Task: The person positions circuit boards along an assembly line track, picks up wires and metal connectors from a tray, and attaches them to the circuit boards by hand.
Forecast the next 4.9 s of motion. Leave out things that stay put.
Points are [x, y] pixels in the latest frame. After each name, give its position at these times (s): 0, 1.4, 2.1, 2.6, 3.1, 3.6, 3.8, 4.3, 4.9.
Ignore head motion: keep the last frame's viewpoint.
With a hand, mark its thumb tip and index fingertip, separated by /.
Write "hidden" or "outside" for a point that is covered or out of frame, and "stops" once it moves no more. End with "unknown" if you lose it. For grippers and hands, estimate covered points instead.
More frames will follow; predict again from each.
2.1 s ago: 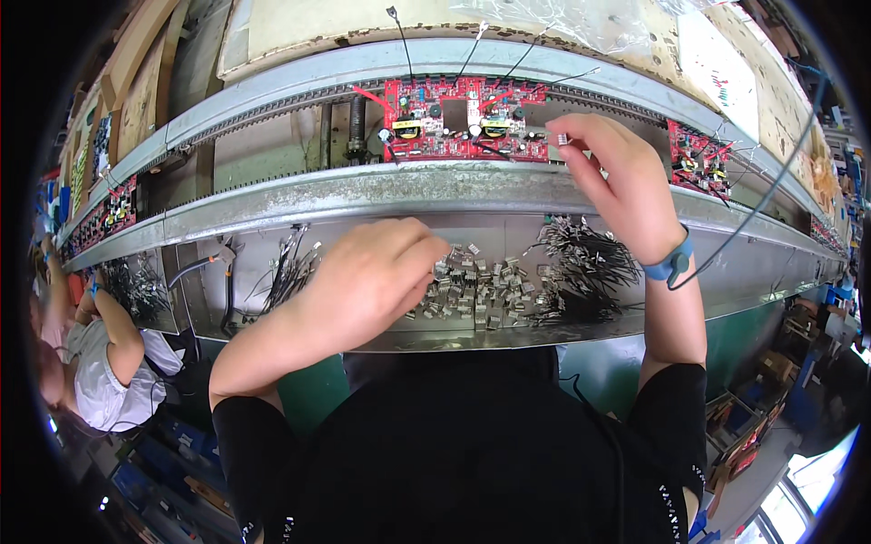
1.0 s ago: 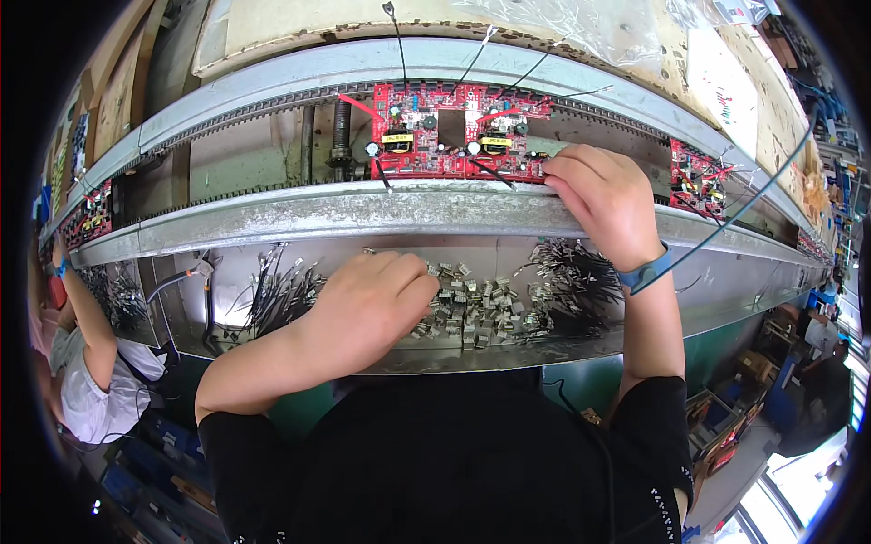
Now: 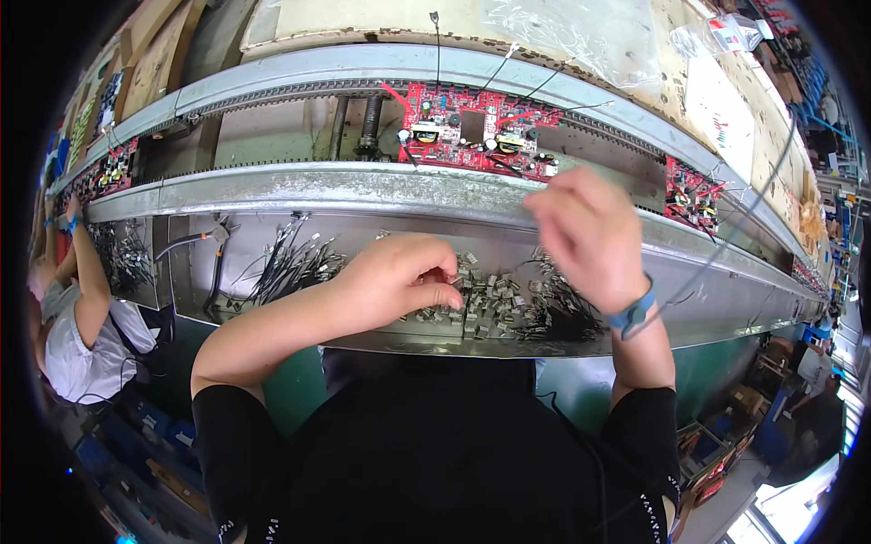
left hand: [455, 304]/[447, 277] [456, 315]/[456, 306] [458, 317]/[459, 309] [441, 278]/[445, 271] [403, 207]/[418, 160] [394, 205]/[413, 157] [393, 204]/[411, 158] [353, 155]/[363, 140] [385, 132]/[388, 128]
right hand: [543, 223]/[531, 205] [495, 160]/[492, 151] [488, 160]/[490, 157] [507, 171]/[491, 145] [578, 173]/[574, 148] [569, 177]/[565, 153] [565, 176]/[562, 154] [561, 177]/[558, 158] [555, 180]/[550, 155]

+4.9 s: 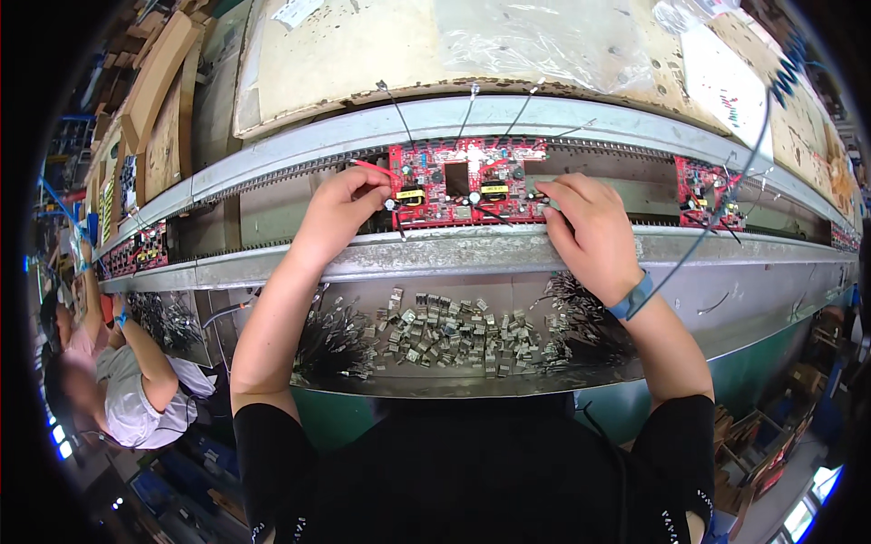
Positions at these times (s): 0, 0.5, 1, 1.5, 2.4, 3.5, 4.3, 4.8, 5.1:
left hand: [384, 192]/[387, 187] [395, 201]/[397, 198] [398, 203]/[397, 203] [395, 206]/[395, 206] unknown
right hand: [553, 213]/[544, 188] [558, 219]/[548, 194] [561, 224]/[551, 196] [561, 226]/[551, 196] [554, 225]/[544, 198] [552, 216]/[546, 192] [562, 200]/[552, 173] [622, 238]/[605, 207] [622, 326]/[619, 314]

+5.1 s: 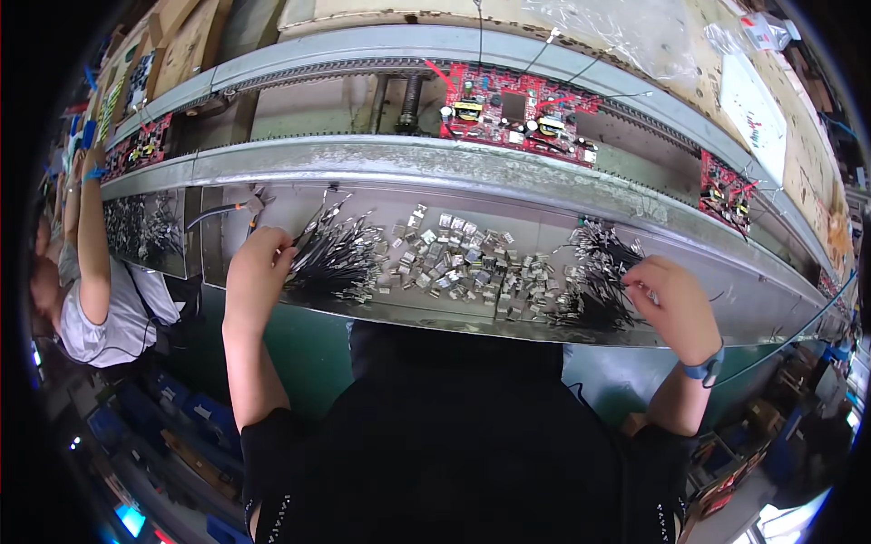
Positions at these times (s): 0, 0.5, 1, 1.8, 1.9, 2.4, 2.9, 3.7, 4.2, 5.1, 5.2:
black wire with metal terminal: hidden hidden [296, 243] [277, 233] [283, 228] [290, 218] [298, 206] [460, 51] [485, 82] [477, 83] [478, 83]
black wire with metal terminal: hidden hidden hidden hidden hidden hidden [283, 226] [465, 63] [467, 60] [461, 63] [460, 62]
left hand: [291, 252]/[284, 245] [294, 253]/[286, 247] [286, 259]/[285, 250] [276, 247]/[271, 243] [288, 238]/[282, 232] [302, 238]/[296, 236] [282, 234]/[281, 221] [474, 72]/[469, 76] [475, 79]/[470, 82] [468, 80]/[463, 82] [467, 79]/[463, 82]
right hand: [635, 291]/[634, 279] [598, 322]/[607, 313] [614, 313]/[616, 305] [617, 310]/[620, 304] [618, 310]/[619, 303] [617, 308]/[619, 300] [630, 305]/[631, 299] [627, 286]/[628, 285] [629, 276]/[629, 280] stops

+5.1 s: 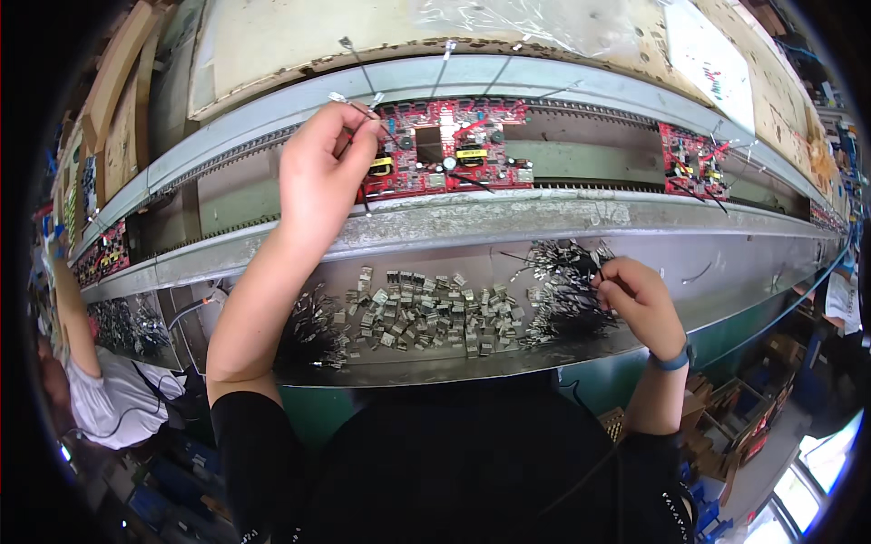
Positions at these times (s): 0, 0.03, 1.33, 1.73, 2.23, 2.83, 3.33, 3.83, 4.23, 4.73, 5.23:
black wire with metal terminal: [384, 125] [385, 125] [378, 106] stops
black wire with metal terminal: [361, 110] [360, 109] [443, 377] [433, 373] [434, 329] [441, 323] [455, 331] [388, 241] [314, 136] [360, 144] [366, 148]
black wire with metal terminal: [600, 273] [604, 275] [527, 385] [483, 362] [495, 305] [493, 305] [512, 313] [600, 294] [576, 213] [538, 120] [536, 122]
black wire with metal terminal: hidden hidden [529, 337] [495, 321] [503, 287] [664, 271] [727, 263] stops
left hand: [373, 126]/[369, 130] [372, 125]/[369, 129] [459, 394]/[457, 371] [460, 387]/[457, 378] [449, 344]/[455, 331] [452, 333]/[457, 325] [467, 344]/[470, 335] [439, 315]/[447, 317] [322, 136]/[337, 132] [369, 150]/[370, 152] [374, 154]/[378, 156]
right hand: [603, 285]/[600, 284] [604, 283]/[599, 283] [520, 362]/[513, 349] [477, 353]/[472, 336] [490, 340]/[486, 332] [680, 263]/[681, 256] [576, 302]/[568, 285] [579, 294]/[567, 296] [623, 189]/[608, 183] [545, 109]/[538, 114] [540, 115]/[537, 118]

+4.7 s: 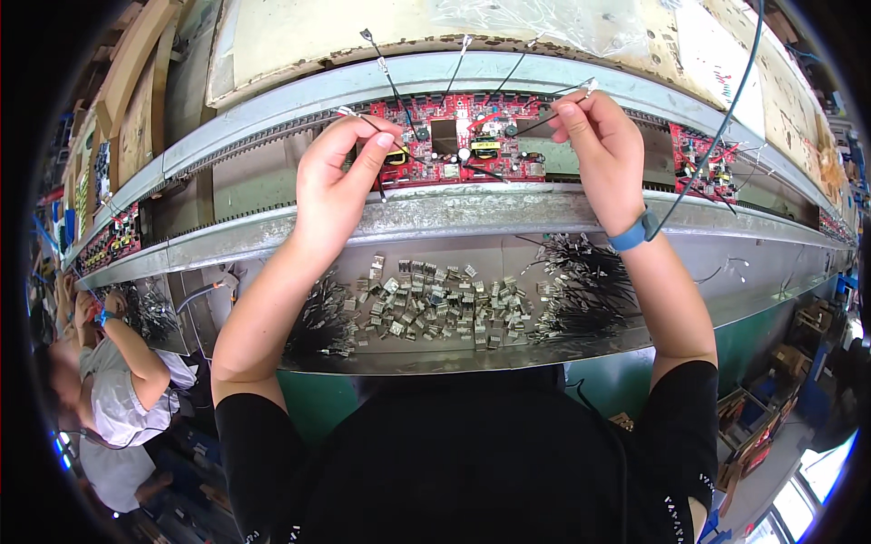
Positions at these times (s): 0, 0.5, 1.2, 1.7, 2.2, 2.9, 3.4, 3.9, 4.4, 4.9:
black wire with metal terminal: [378, 131] [384, 133] [390, 137] [398, 141] stops
black wire with metal terminal: hidden hidden hidden hidden hidden [539, 241] [579, 166] [564, 155] [567, 155] [578, 155]
left hand: [386, 139]/[387, 140] [391, 143]/[395, 144] [401, 146]/[400, 145] [407, 149]/[408, 146] [403, 147]/[402, 145] [384, 148]/[387, 127] [325, 190]/[331, 169] [338, 198]/[348, 183] stops
right hand: [559, 104]/[552, 109] [554, 110]/[551, 114] [550, 117]/[555, 119] [558, 136]/[561, 129] [620, 256]/[620, 251] [563, 255]/[565, 250] [628, 192]/[621, 178] [591, 166]/[574, 149] [584, 167]/[564, 152] [597, 186]/[573, 172]

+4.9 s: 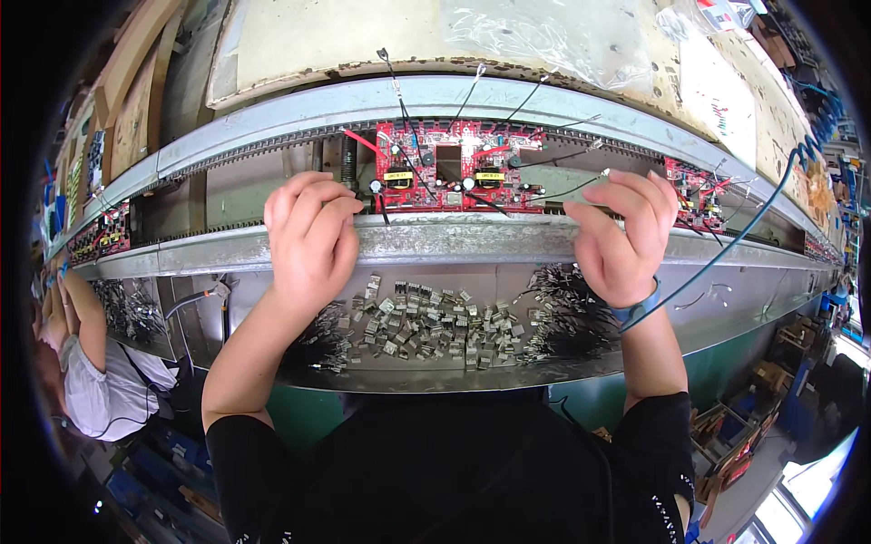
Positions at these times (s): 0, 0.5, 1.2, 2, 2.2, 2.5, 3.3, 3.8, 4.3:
red circuit board: [460, 167] [460, 167] [460, 167] [460, 167] [494, 175] [517, 174] [676, 197] [745, 214] [747, 221]
black wire with metal terminal: [561, 156] [561, 156] [561, 156] [561, 156] [609, 205] hidden hidden hidden hidden
black wire with metal terminal: [570, 190] [570, 190] [570, 190] [570, 190] [614, 232] hidden hidden hidden hidden
left hand: [342, 220]/[354, 204] [349, 223]/[362, 198] [369, 252]/[391, 218] [395, 268]/[395, 221] [394, 263]/[393, 218] [390, 253]/[391, 211] [372, 235]/[379, 206] [384, 236]/[397, 208] [108, 208]/[98, 200]
right hand: [594, 220]/[573, 208] [562, 244]/[547, 238] [558, 261]/[548, 259] [486, 264]/[449, 243] [440, 266]/[410, 220] [447, 258]/[434, 204] [609, 220]/[614, 202] [699, 193]/[708, 199] [639, 175]/[644, 178]

